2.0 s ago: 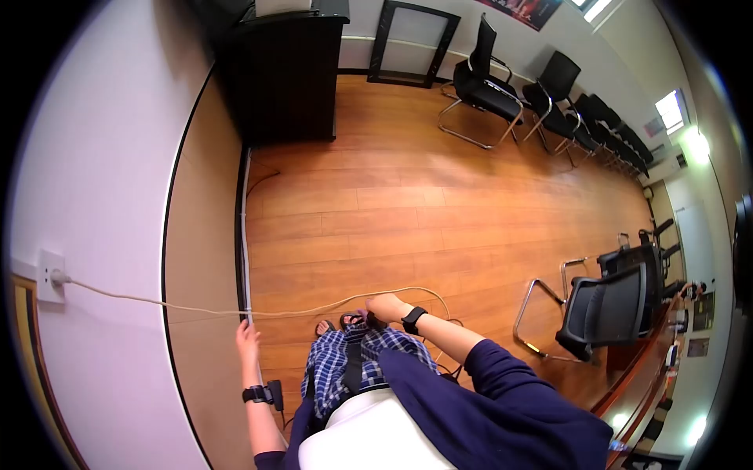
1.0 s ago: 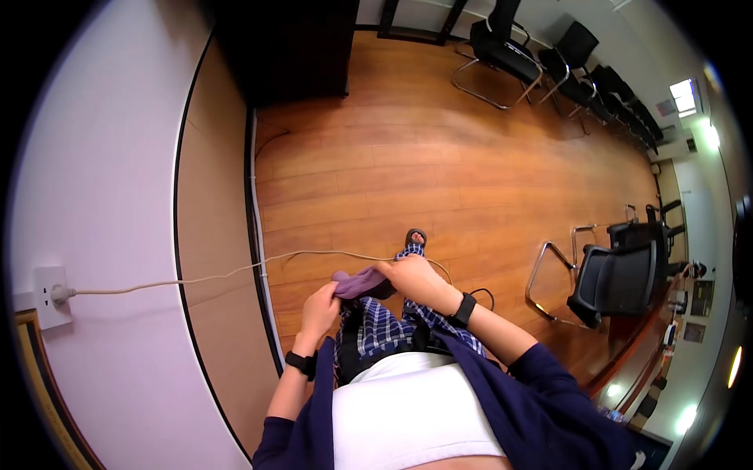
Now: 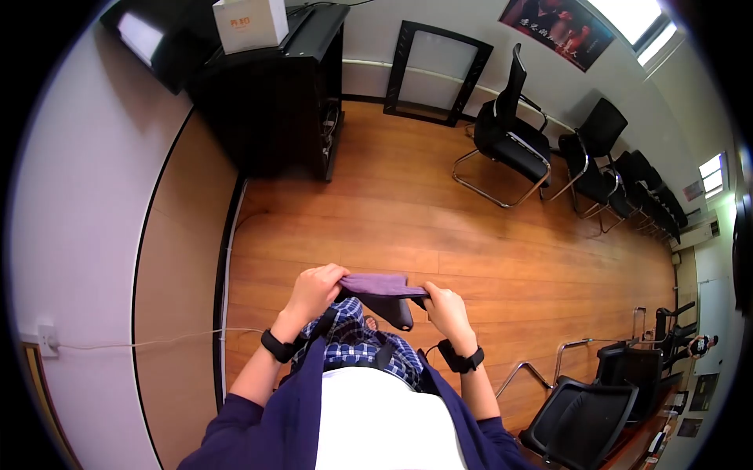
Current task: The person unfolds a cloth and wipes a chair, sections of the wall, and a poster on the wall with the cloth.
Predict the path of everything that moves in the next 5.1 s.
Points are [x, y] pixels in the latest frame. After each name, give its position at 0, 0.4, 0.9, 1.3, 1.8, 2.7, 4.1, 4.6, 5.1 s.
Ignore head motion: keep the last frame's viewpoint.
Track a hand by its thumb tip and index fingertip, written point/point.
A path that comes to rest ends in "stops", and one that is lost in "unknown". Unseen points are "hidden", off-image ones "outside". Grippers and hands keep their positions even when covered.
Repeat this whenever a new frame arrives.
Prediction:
purple and grey cloth: [381, 291] [464, 244] [475, 153] [500, 142] [549, 108] [517, 67] [548, 79] [539, 68] [532, 67]
left hand: [342, 283]/[348, 276] [436, 247]/[441, 242] [460, 155]/[463, 153] [485, 133]/[487, 132] [539, 111]/[540, 107] [534, 77]/[532, 74] [563, 93]/[558, 86] [550, 80]/[544, 74] [540, 79]/[541, 75]
right hand: [430, 293]/[428, 288] [485, 234]/[480, 226] [516, 167]/[515, 165] [531, 147]/[529, 146] [564, 116]/[562, 109] [517, 72]/[513, 63] [542, 77]/[540, 67] [531, 61]/[530, 50] [529, 64]/[525, 52]

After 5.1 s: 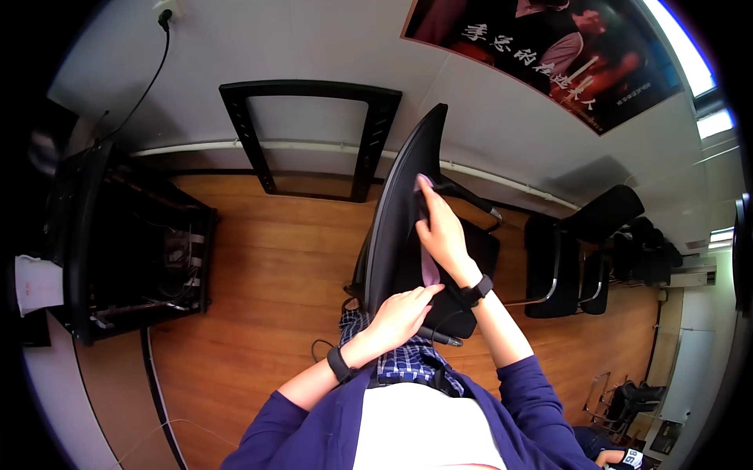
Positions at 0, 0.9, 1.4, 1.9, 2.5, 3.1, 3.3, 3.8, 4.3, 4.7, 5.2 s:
purple and grey cloth: [426, 249] [412, 243] [409, 253] [415, 257] [418, 309] [516, 393] [541, 416] [578, 417] [611, 395] [615, 392] [636, 381]
left hand: [428, 308]/[439, 287] [438, 301]/[448, 291] [439, 310]/[447, 300] [429, 320]/[432, 315] [406, 337]/[409, 336] [510, 398]/[516, 387] [529, 417]/[531, 412] [564, 422]/[565, 424] [601, 404]/[602, 403] [621, 378]/[622, 375] [638, 376]/[639, 376]
right hand: [426, 220]/[424, 179] [405, 225]/[396, 199] [403, 232]/[397, 213] [406, 286]/[393, 275] [415, 323]/[412, 325] [522, 398]/[528, 396] [552, 411]/[555, 411] [587, 426]/[590, 428] [616, 406]/[618, 406] [616, 396]/[617, 395] [631, 391]/[631, 389]

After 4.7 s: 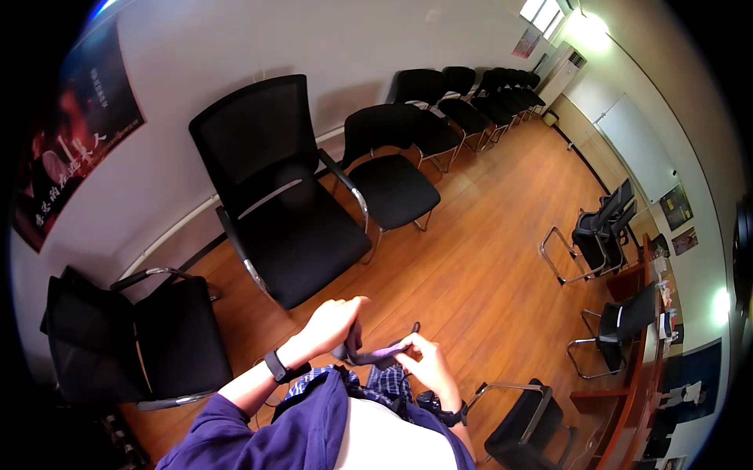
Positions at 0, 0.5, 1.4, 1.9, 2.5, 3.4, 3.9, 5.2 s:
purple and grey cloth: [371, 351] [487, 259] [534, 172] [521, 151] [530, 122] [503, 73] [471, 46] [435, 32]
left hand: [357, 317]/[365, 306] [475, 250]/[479, 247] [528, 183]/[534, 180] [516, 149]/[521, 146] [492, 185]/[484, 187] [468, 128]/[464, 131] [467, 55]/[462, 53] [435, 40]/[434, 38]
right hand: [395, 353]/[399, 348] [493, 283]/[493, 277] [537, 168]/[538, 164] [521, 151]/[519, 155] [533, 122]/[534, 123] [504, 71]/[504, 67] [477, 42]/[479, 38] [438, 34]/[435, 28]

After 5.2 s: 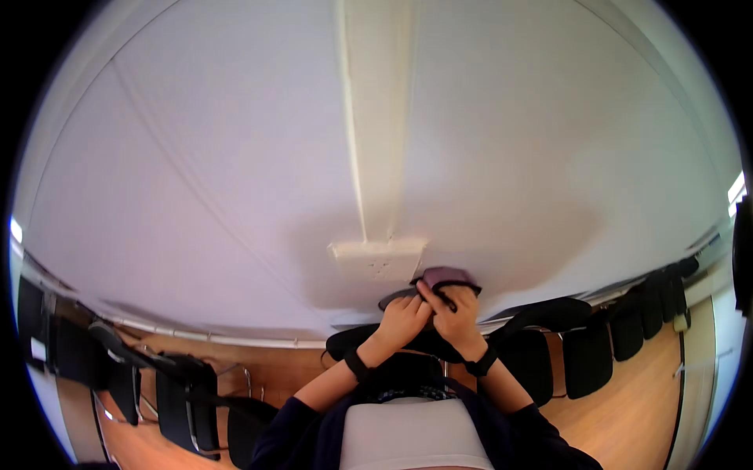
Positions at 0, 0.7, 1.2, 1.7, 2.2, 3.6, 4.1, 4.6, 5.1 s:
purple and grey cloth: [438, 284] [452, 274] [454, 260] [455, 258] [458, 260] [494, 231] [484, 290] [397, 293] [285, 268]
left hand: [427, 312]/[424, 306] [437, 305]/[438, 297] [442, 291]/[441, 270] [429, 297]/[433, 280] [433, 291]/[436, 266] [480, 280]/[483, 248] [466, 308]/[491, 293] [392, 318]/[388, 311] [294, 281]/[285, 266]
right hand: [435, 304]/[420, 286] [448, 299]/[444, 268] [451, 292]/[452, 252] [451, 285]/[452, 254] [454, 283]/[459, 252] [493, 263]/[508, 223] [490, 302]/[509, 281] [400, 312]/[395, 288] [291, 311]/[269, 290]

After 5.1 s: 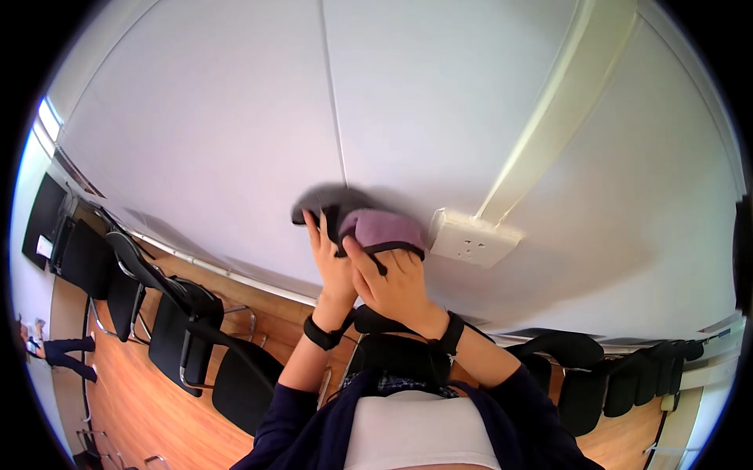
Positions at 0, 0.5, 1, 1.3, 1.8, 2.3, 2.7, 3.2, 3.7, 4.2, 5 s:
purple and grey cloth: [362, 223] [406, 284] [425, 302] [418, 303] [422, 302] [426, 306] [493, 302] [436, 301] [353, 280] [409, 281] [468, 299]
left hand: [365, 239]/[360, 221] [394, 307]/[398, 289] [419, 233]/[414, 231] [422, 233]/[418, 230] [423, 235]/[415, 233] [406, 228]/[401, 227] [419, 261]/[423, 252] [421, 304]/[420, 292] [369, 298]/[367, 287] [418, 299]/[419, 281] [457, 312]/[458, 308]
right hand: [357, 269]/[345, 240] [414, 313]/[415, 284] [433, 308]/[435, 285] [434, 309]/[435, 285] [438, 307]/[436, 286] [439, 311]/[442, 287] [493, 294]/[514, 274] [436, 299]/[445, 280] [357, 289]/[348, 270] [419, 285]/[420, 263] [475, 309]/[487, 295]

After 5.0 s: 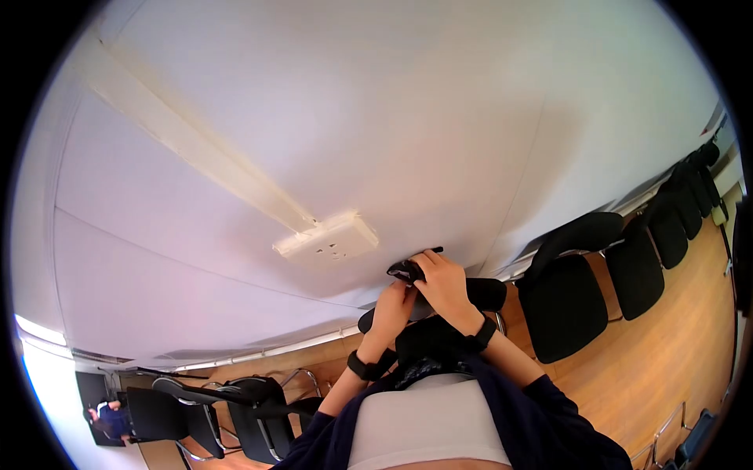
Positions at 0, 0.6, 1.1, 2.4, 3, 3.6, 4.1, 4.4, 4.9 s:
purple and grey cloth: [409, 273] [419, 229] [400, 239] [472, 232] [321, 301] [352, 295] [421, 306] [506, 404] [542, 457]
left hand: [412, 288]/[410, 283] [440, 267]/[427, 242] [430, 265]/[412, 252] [476, 257]/[456, 238] [303, 307]/[291, 301] [345, 300]/[332, 296] [415, 316]/[414, 301] [480, 395]/[485, 380] [524, 457]/[533, 448]
right hand: [417, 279]/[417, 261] [427, 239]/[433, 220] [414, 245]/[410, 231] [476, 220]/[485, 201] [340, 305]/[341, 287] [366, 301]/[367, 289] [395, 340]/[407, 333] [518, 403]/[529, 392] [550, 465]/[554, 450]

